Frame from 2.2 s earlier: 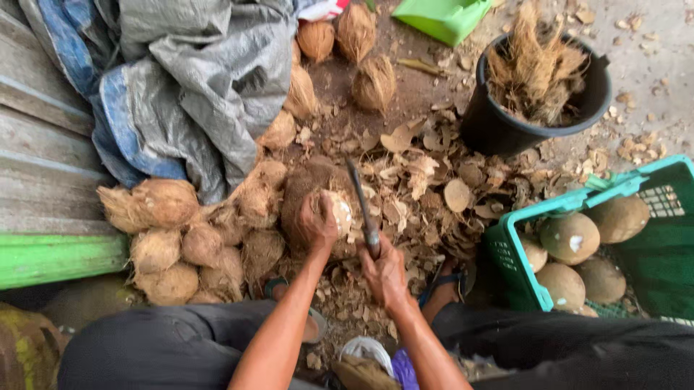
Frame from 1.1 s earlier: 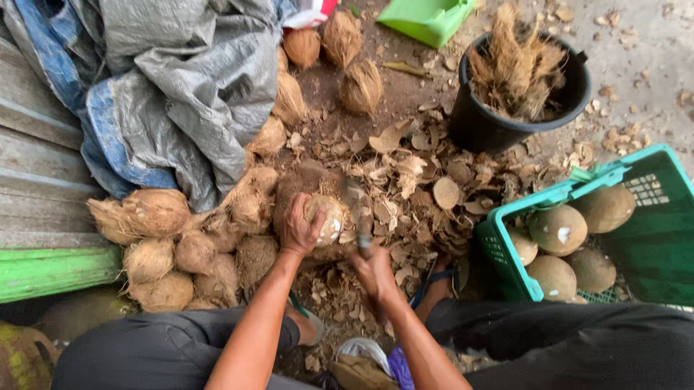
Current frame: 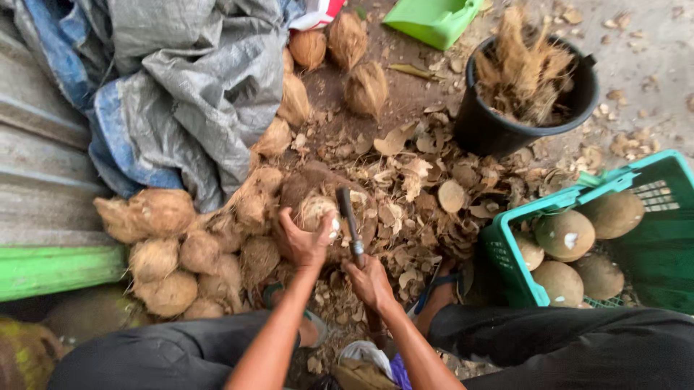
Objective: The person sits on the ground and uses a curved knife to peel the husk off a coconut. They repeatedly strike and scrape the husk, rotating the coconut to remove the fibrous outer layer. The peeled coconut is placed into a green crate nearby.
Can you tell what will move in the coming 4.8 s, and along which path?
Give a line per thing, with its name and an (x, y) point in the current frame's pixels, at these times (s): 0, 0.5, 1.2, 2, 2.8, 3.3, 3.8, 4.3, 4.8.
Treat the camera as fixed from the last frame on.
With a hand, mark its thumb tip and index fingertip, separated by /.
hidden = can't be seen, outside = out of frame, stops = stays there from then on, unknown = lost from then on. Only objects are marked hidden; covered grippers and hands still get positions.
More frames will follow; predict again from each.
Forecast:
machete knife with wooden handle: (356, 242) (410, 217) (364, 240) (354, 241) (370, 231) (359, 242) (366, 234) (360, 237) (361, 241)
left hand: (330, 213)/(292, 210) (327, 208)/(312, 197) (308, 199)/(313, 208) (313, 202)/(321, 210) (312, 200)/(314, 215) (313, 201)/(317, 205) (314, 200)/(314, 201) (315, 204)/(313, 201) (317, 206)/(316, 200)
right hand: (347, 261)/(357, 274) (395, 232)/(399, 245) (351, 252)/(353, 267) (353, 256)/(355, 272) (363, 245)/(366, 251) (349, 253)/(357, 260) (357, 255)/(359, 255) (352, 260)/(357, 264) (352, 260)/(362, 269)

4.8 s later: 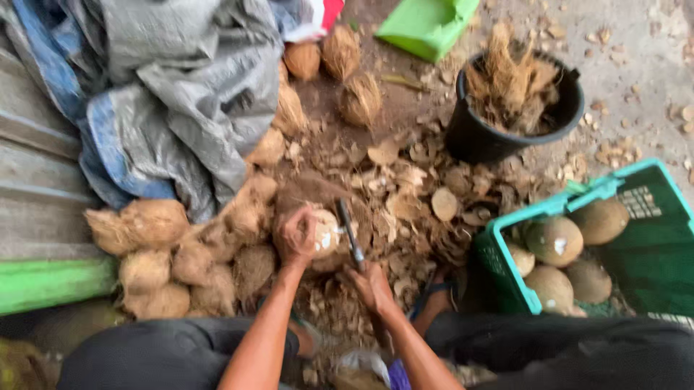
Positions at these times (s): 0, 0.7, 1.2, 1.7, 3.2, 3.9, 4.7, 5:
machete knife with wooden handle: (356, 249) (367, 236) (356, 249) (346, 250) (359, 242) (356, 254) (341, 250) (364, 238)
left hand: (312, 215)/(311, 209) (305, 208)/(307, 212) (306, 208)/(302, 211) (309, 207)/(308, 210) (311, 212)/(303, 210) (311, 214)/(303, 211) (297, 212)/(290, 209) (297, 212)/(292, 208)
right hand: (348, 269)/(358, 277) (351, 253)/(364, 274) (341, 263)/(337, 268) (340, 262)/(338, 272) (346, 262)/(352, 276) (339, 262)/(345, 280) (328, 271)/(340, 285) (343, 257)/(347, 271)

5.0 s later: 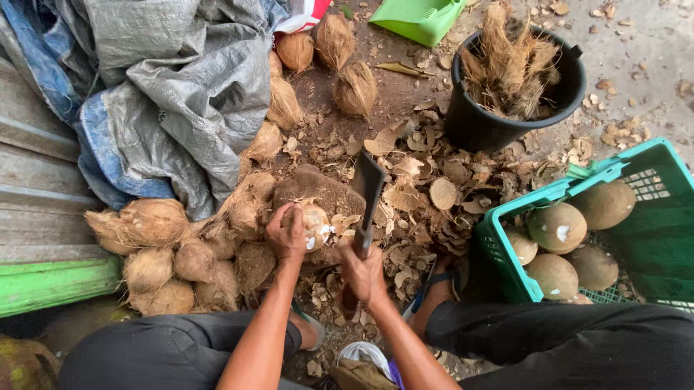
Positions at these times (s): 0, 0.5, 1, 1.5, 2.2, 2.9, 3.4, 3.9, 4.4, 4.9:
machete knife with wooden handle: (364, 230) (348, 243) (356, 231) (391, 218) (348, 237) (356, 242) (350, 242) (354, 236) (353, 248) (355, 236)
left hand: (297, 206)/(292, 202) (278, 197)/(285, 218) (284, 201)/(266, 205) (298, 198)/(298, 195) (294, 196)/(301, 205) (298, 198)/(298, 205) (296, 194)/(295, 201) (299, 199)/(298, 203) (303, 201)/(300, 208) (284, 201)/(294, 215)
right hand: (343, 249)/(348, 263) (336, 262)/(343, 270) (341, 254)/(349, 264) (376, 234)/(381, 242) (336, 250)/(344, 264) (337, 253)/(346, 270) (339, 256)/(343, 265) (338, 254)/(343, 263) (340, 257)/(347, 271) (346, 260)/(353, 256)

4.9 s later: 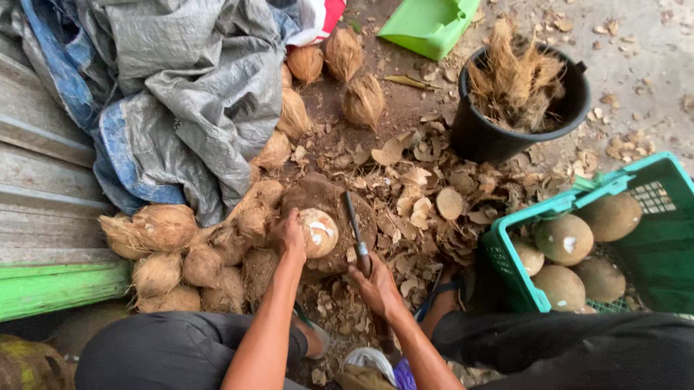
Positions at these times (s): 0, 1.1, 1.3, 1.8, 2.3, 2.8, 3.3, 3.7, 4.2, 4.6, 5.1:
machete knife with wooden handle: (360, 245) (357, 249) (360, 250) (361, 254) (354, 260) (370, 236) (359, 250) (361, 251) (356, 254) (361, 253) (362, 258)
left hand: (291, 208)/(299, 223) (313, 210)/(314, 213) (315, 212)/(317, 214) (316, 211)/(315, 211) (314, 209)/(310, 209) (309, 212)/(307, 211) (320, 229)/(317, 216) (324, 233)/(314, 219) (309, 216)/(307, 223) (310, 217)/(306, 224) (318, 218)/(312, 225)
right hand: (351, 268)/(358, 264) (349, 265)/(360, 284) (351, 266)/(362, 283) (350, 273)/(354, 285) (342, 276)/(350, 289) (357, 255)/(365, 269) (353, 266)/(350, 272) (357, 271)/(362, 281) (348, 264)/(355, 281) (352, 272)/(356, 280) (349, 277)/(354, 289)

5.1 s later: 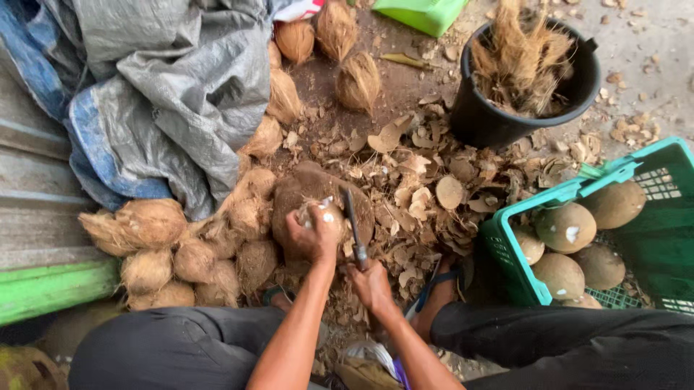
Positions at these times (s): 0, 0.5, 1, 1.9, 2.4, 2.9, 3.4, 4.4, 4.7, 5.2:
machete knife with wooden handle: (359, 247) (359, 245) (357, 234) (354, 242) (364, 238) (367, 227) (368, 227) (348, 237) stops
left hand: (313, 208)/(307, 215) (308, 212)/(303, 200) (313, 205)/(309, 198) (311, 202)/(306, 202) (310, 198)/(306, 192) (326, 207)/(308, 191) (303, 190)/(304, 201) (307, 190)/(311, 201) stops
right hand: (347, 267)/(352, 278) (358, 257)/(369, 265) (348, 251)/(364, 263) (352, 257)/(369, 266) (354, 263)/(368, 272) (354, 248)/(362, 253) (354, 246)/(362, 262) (336, 252)/(343, 266) (339, 251)/(339, 262) (344, 255)/(345, 265)

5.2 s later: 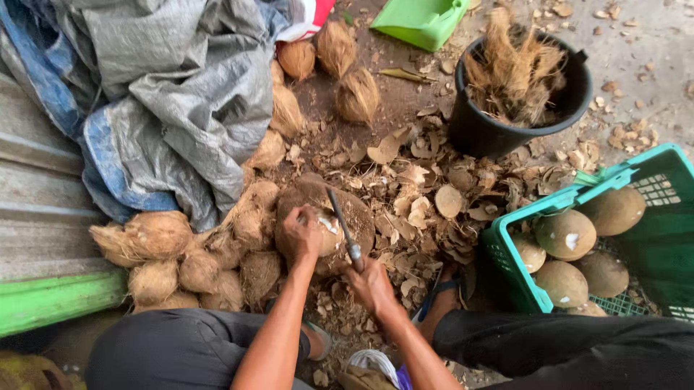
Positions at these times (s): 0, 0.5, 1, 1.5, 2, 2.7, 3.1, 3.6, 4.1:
machete knife with wooden handle: (352, 247) (357, 249) (359, 255) (360, 257) (361, 246) (354, 254) (360, 249) (365, 249) (368, 237)
left hand: (306, 205)/(316, 210) (311, 208)/(315, 219) (311, 209)/(315, 217) (310, 213)/(315, 218) (334, 221)/(297, 202) (310, 206)/(303, 214) (320, 208)/(311, 211) (321, 204)/(311, 197) (304, 202)/(310, 209)
right hand: (346, 265)/(347, 275) (350, 267)/(354, 275) (350, 269)/(356, 283) (349, 273)/(347, 280) (351, 267)/(360, 277) (352, 269)/(352, 276) (358, 265)/(373, 276) (363, 270)/(375, 275) (357, 260)/(366, 271)

